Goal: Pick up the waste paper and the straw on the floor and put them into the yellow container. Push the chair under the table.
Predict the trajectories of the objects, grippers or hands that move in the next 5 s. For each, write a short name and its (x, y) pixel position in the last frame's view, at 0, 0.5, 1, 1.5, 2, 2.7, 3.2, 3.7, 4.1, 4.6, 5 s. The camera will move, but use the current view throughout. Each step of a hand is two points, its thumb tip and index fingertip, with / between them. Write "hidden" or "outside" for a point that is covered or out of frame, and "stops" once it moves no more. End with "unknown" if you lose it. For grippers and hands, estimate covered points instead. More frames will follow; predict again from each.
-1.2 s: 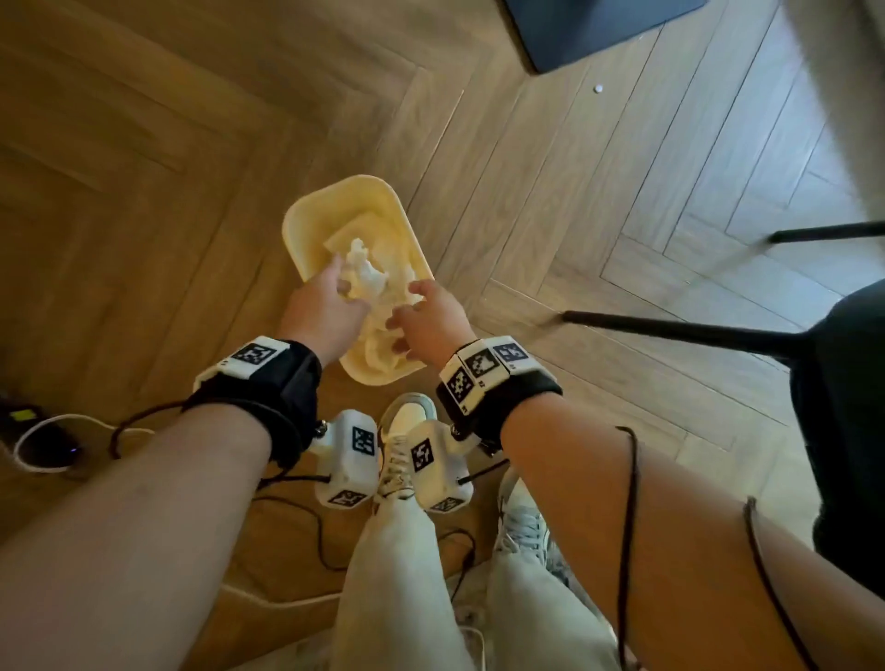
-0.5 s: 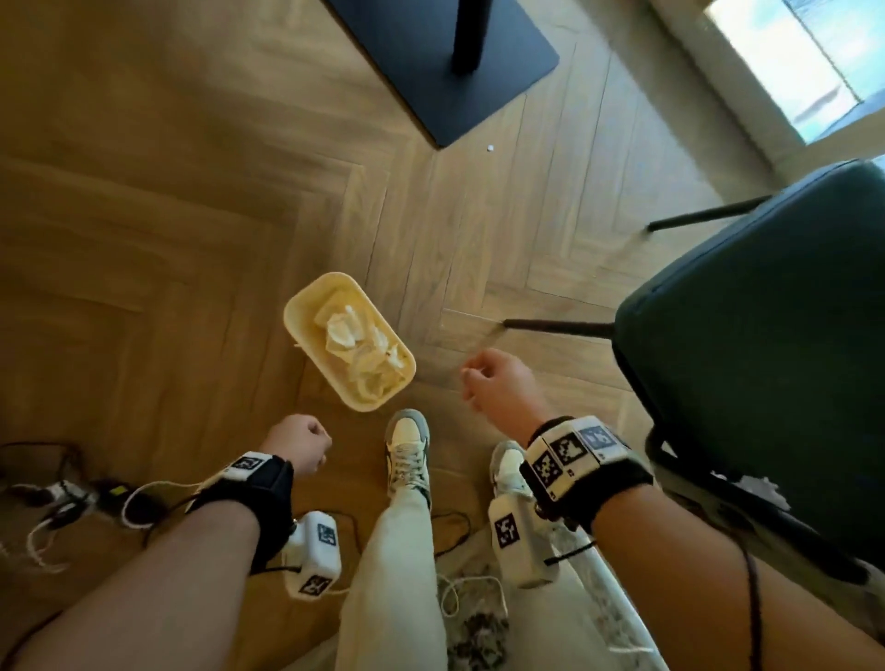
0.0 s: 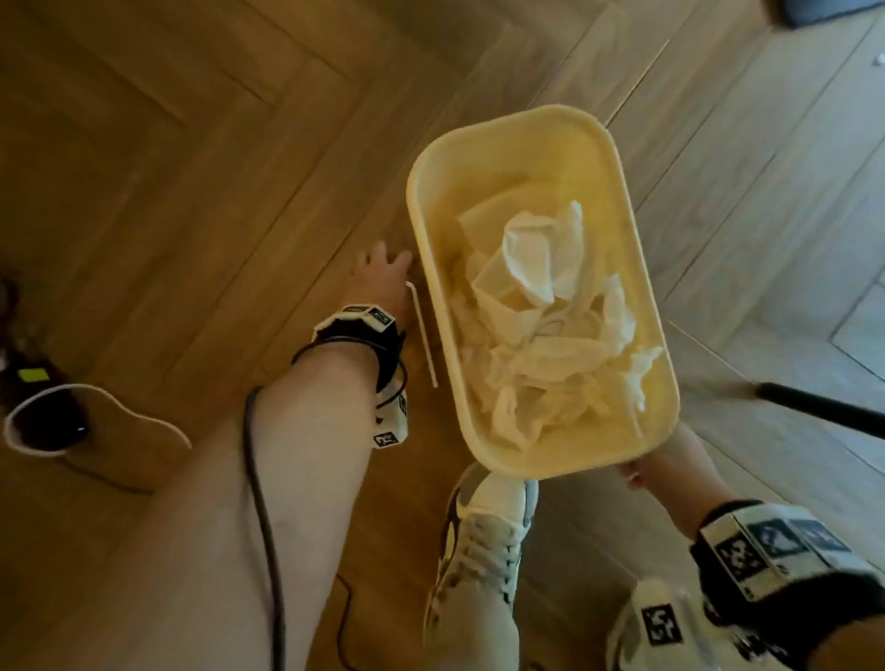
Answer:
white bendy straw: (423, 335) (423, 335) (439, 388) (474, 227) hidden hidden hidden hidden hidden hidden hidden
crumpled printed paper scrap: hidden hidden hidden hidden hidden hidden hidden (527, 351) (503, 209) stops
left hand: (396, 289)/(394, 280) (298, 384)/(310, 368) (396, 391)/(415, 372) (502, 289)/(477, 329) unknown
right hand: (621, 438)/(610, 444) (644, 498)/(626, 507) (598, 493)/(584, 507) (669, 575)/(652, 597) unknown

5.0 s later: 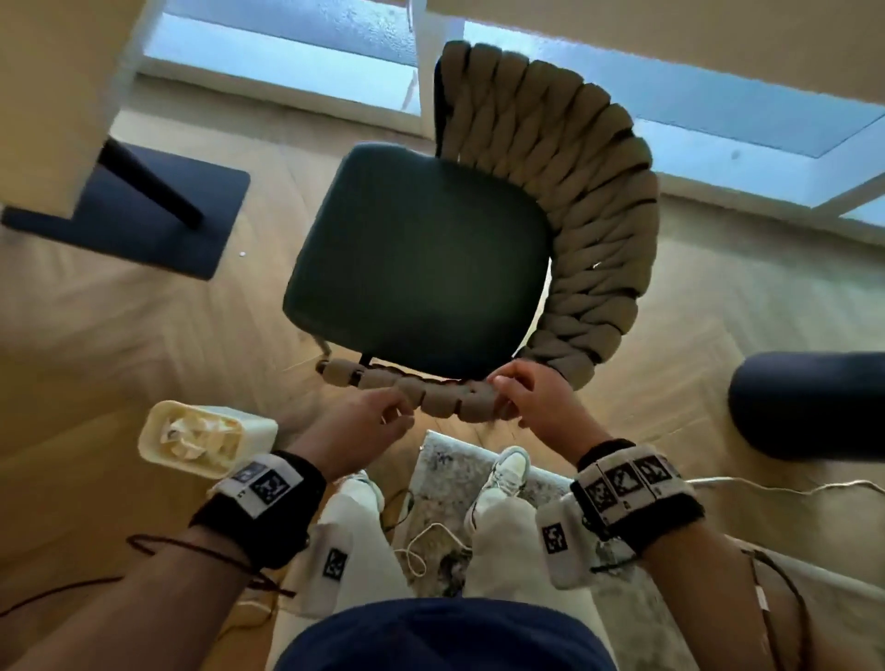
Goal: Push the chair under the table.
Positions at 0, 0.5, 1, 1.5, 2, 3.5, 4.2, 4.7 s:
green chair with woven backrest: (429, 263) (418, 271) (410, 272) (404, 274) (362, 254) (235, 200) (219, 170) (214, 177)
left hand: (409, 416)/(411, 413) (630, 339)/(618, 338) (631, 289)/(621, 291) (638, 305)/(607, 307) (567, 267)/(542, 264) (336, 177)/(314, 179) (301, 113)/(284, 121) (290, 105)/(276, 118)
right hand: (493, 379)/(484, 384) (672, 301)/(664, 307) (652, 272)/(630, 258) (655, 283)/(621, 263) (579, 239)/(551, 221) (339, 146)/(330, 130) (301, 81)/(299, 80) (296, 83)/(288, 72)

